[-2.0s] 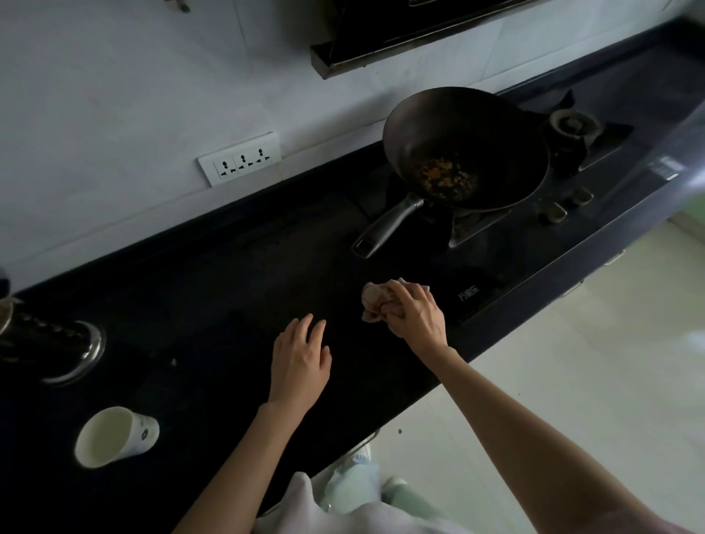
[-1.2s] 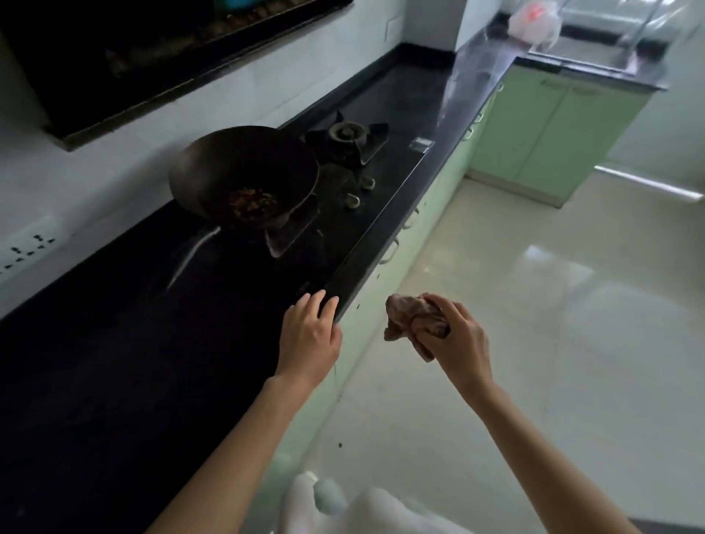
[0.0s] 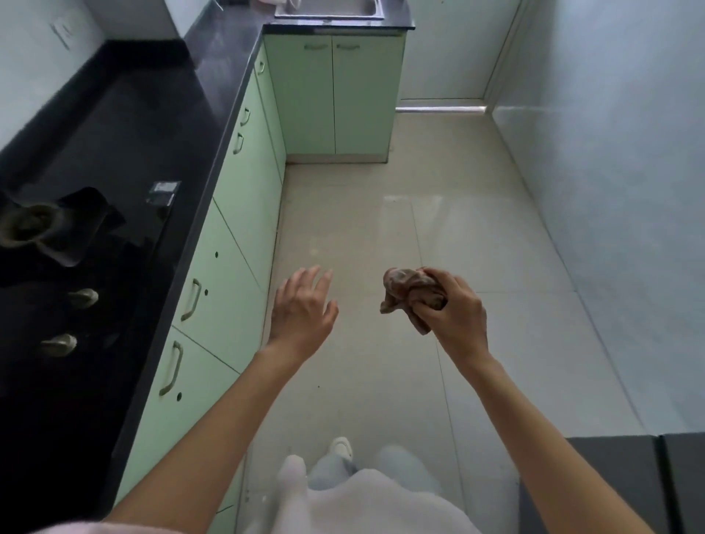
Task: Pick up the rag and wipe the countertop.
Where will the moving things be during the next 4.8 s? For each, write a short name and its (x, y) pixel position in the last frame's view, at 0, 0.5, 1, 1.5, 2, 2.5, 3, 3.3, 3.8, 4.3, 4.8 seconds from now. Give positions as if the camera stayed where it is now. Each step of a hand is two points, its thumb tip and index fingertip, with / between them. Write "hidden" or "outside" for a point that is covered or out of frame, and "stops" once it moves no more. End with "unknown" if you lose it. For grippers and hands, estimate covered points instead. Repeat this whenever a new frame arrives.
pink and white patterned rag: (410, 294) (394, 192) (355, 126) (297, 72) (287, 38) (258, 26) (232, 32) (220, 34) (227, 55) (223, 49) (220, 41)
left hand: (329, 303)/(324, 275) (329, 205)/(321, 189) (296, 146)/(286, 138) (252, 91)/(243, 83) (249, 65)/(239, 58) (236, 62)/(225, 56) (227, 73)/(215, 68) (228, 79)/(216, 76) (232, 88)/(218, 84) stops
right hand: (411, 302)/(420, 272) (397, 198)/(399, 175) (359, 132)/(356, 113) (301, 77)/(298, 60) (291, 41)/(286, 28) (261, 28)/(254, 18) (235, 34)/(228, 25) (223, 35)/(213, 26) (231, 60)/(228, 58) (219, 55)/(213, 55) (216, 46)/(207, 35)

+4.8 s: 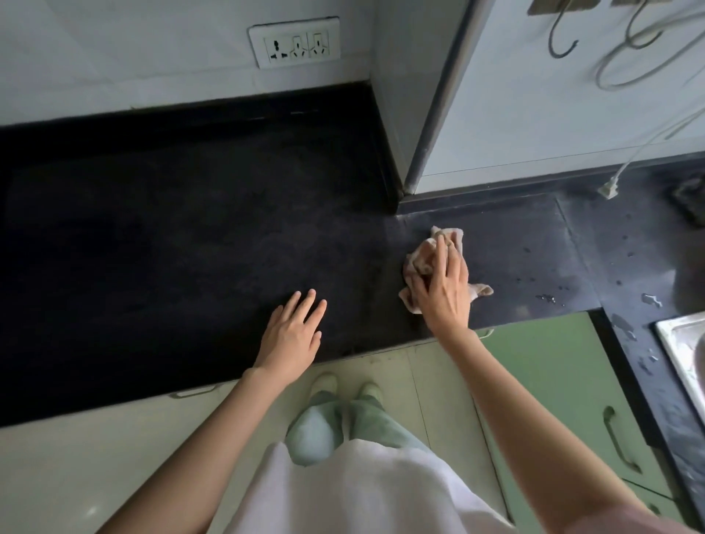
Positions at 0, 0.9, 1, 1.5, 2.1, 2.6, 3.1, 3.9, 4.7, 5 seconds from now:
pink and white patterned rag: (436, 269) (370, 292) (391, 303) (360, 281) (328, 266) (323, 218) (337, 179) (281, 183) (301, 191) (299, 141)
left hand: (316, 335)/(319, 304) (314, 337)/(317, 305) (315, 337)/(318, 305) (315, 337)/(319, 306) (280, 312)/(280, 284) (256, 264)/(259, 235) (255, 267)/(258, 242) stops
right hand: (415, 269)/(439, 239) (349, 310)/(355, 280) (373, 328)/(375, 298) (348, 313)/(345, 277) (317, 295)/(314, 257) (306, 237)/(311, 202) (322, 197)/(330, 162) (275, 201)/(270, 175) (299, 209)/(292, 179) (287, 153)/(288, 127)

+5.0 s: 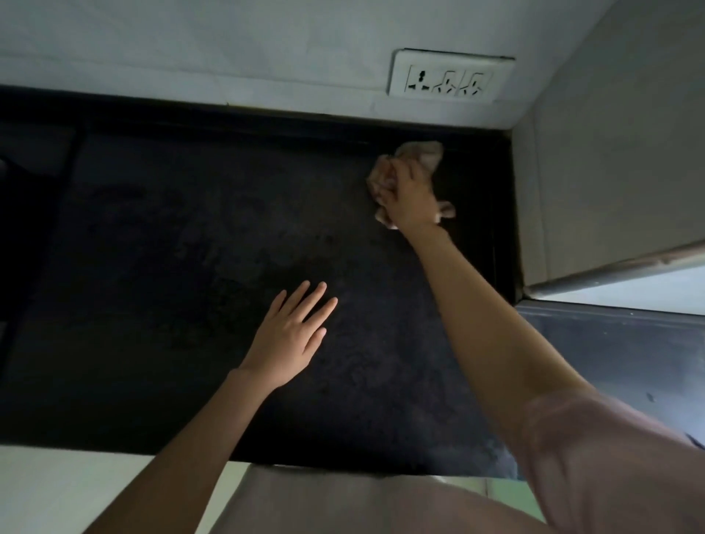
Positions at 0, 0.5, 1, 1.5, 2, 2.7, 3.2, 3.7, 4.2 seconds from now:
pink and white patterned rag: (403, 183) (445, 281) (432, 342) (366, 367) (333, 373) (337, 406) (357, 348) (380, 318) (380, 321)
left hand: (319, 331)/(330, 301) (320, 331)/(330, 298) (320, 329)/(331, 297) (279, 388)/(282, 351) (260, 415)/(271, 380) stops
right hand: (385, 194)/(394, 162) (427, 293)/(440, 260) (415, 375)/(424, 324) (352, 417)/(350, 361) (313, 405)/(321, 356) (315, 439)/(326, 391) (335, 360)/(348, 326) (357, 325)/(374, 294) (367, 336)/(372, 301)

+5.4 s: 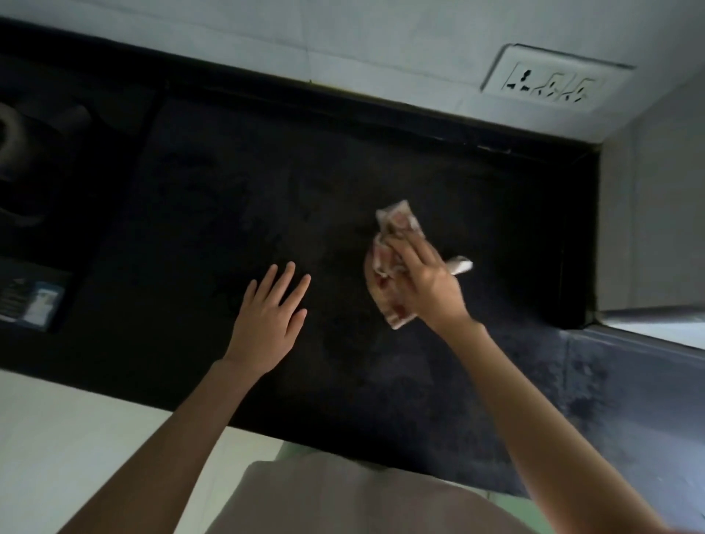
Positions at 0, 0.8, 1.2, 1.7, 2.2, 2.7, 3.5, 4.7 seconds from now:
pink and white patterned rag: (399, 262) (390, 231) (319, 214) (341, 193) (375, 271) (274, 388) (361, 425) (237, 393)
left hand: (302, 313)/(303, 278) (303, 310)/(304, 278) (305, 308)/(305, 275) (293, 311)/(292, 277) (207, 357)/(204, 322) (204, 367)/(208, 332) (200, 365)/(206, 331) (165, 368)/(170, 334)
right hand: (395, 272)/(392, 238) (388, 237)/(383, 205) (314, 231)/(309, 190) (329, 201)/(330, 171) (368, 277)/(371, 246) (264, 403)/(270, 364) (355, 436)/(372, 400) (224, 412)/(228, 373)

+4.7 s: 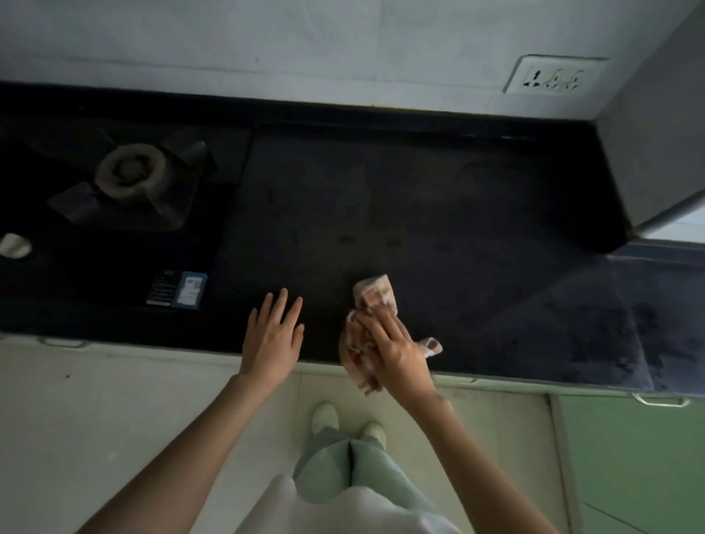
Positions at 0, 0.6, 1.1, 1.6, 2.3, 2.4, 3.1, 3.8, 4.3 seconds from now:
pink and white patterned rag: (371, 330) (321, 282) (371, 233) (387, 248) (402, 224) (404, 192) (419, 174) (363, 172) (327, 192)
left hand: (300, 327)/(297, 301) (280, 330)/(279, 305) (280, 330)/(279, 304) (279, 324)/(277, 303) (297, 267)/(293, 241) (301, 256)/(297, 231) (303, 261)/(299, 237) stops
right hand: (364, 347)/(361, 316) (312, 295)/(309, 262) (364, 235)/(369, 212) (384, 250)/(382, 228) (401, 230)/(396, 205) (400, 196)/(399, 174) (416, 177)/(415, 157) (360, 177)/(356, 154) (327, 202)/(316, 176)

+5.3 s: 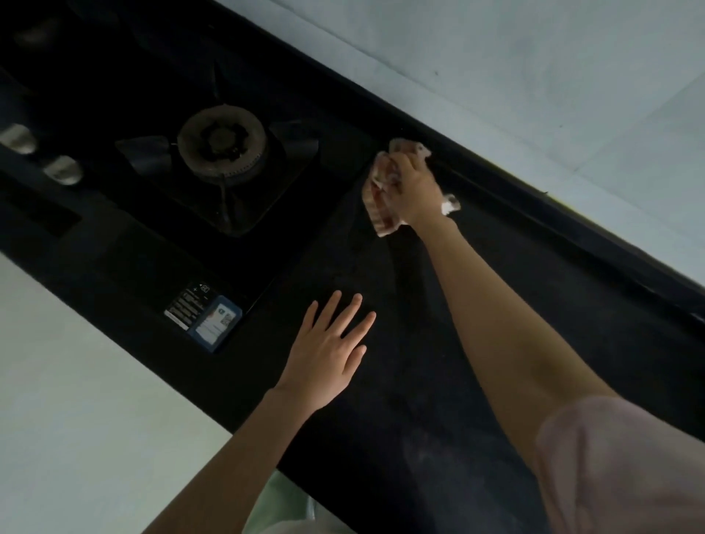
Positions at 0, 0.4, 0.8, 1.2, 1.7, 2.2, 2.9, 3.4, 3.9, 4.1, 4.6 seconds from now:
pink and white patterned rag: (395, 186) (389, 297) (365, 224) (382, 330) (322, 316) (364, 282) (367, 321) (347, 346) (279, 331) (303, 423) (254, 351)
left hand: (360, 350)/(367, 318) (307, 367)/(308, 335) (266, 404)/(267, 371) (265, 406)/(268, 370) (266, 406)/(268, 371) (262, 414)/(266, 378) (182, 384)/(205, 345) (185, 382)/(205, 345) (182, 384)/(206, 344) stops
right hand: (387, 185)/(392, 157) (384, 308)/(381, 270) (357, 232)/(359, 201) (381, 337)/(375, 301) (318, 335)/(312, 292) (355, 289)/(362, 253) (353, 318)/(375, 291) (341, 349)/(356, 317) (265, 343)/(280, 304) (295, 431)/(311, 397) (240, 359)/(257, 328)

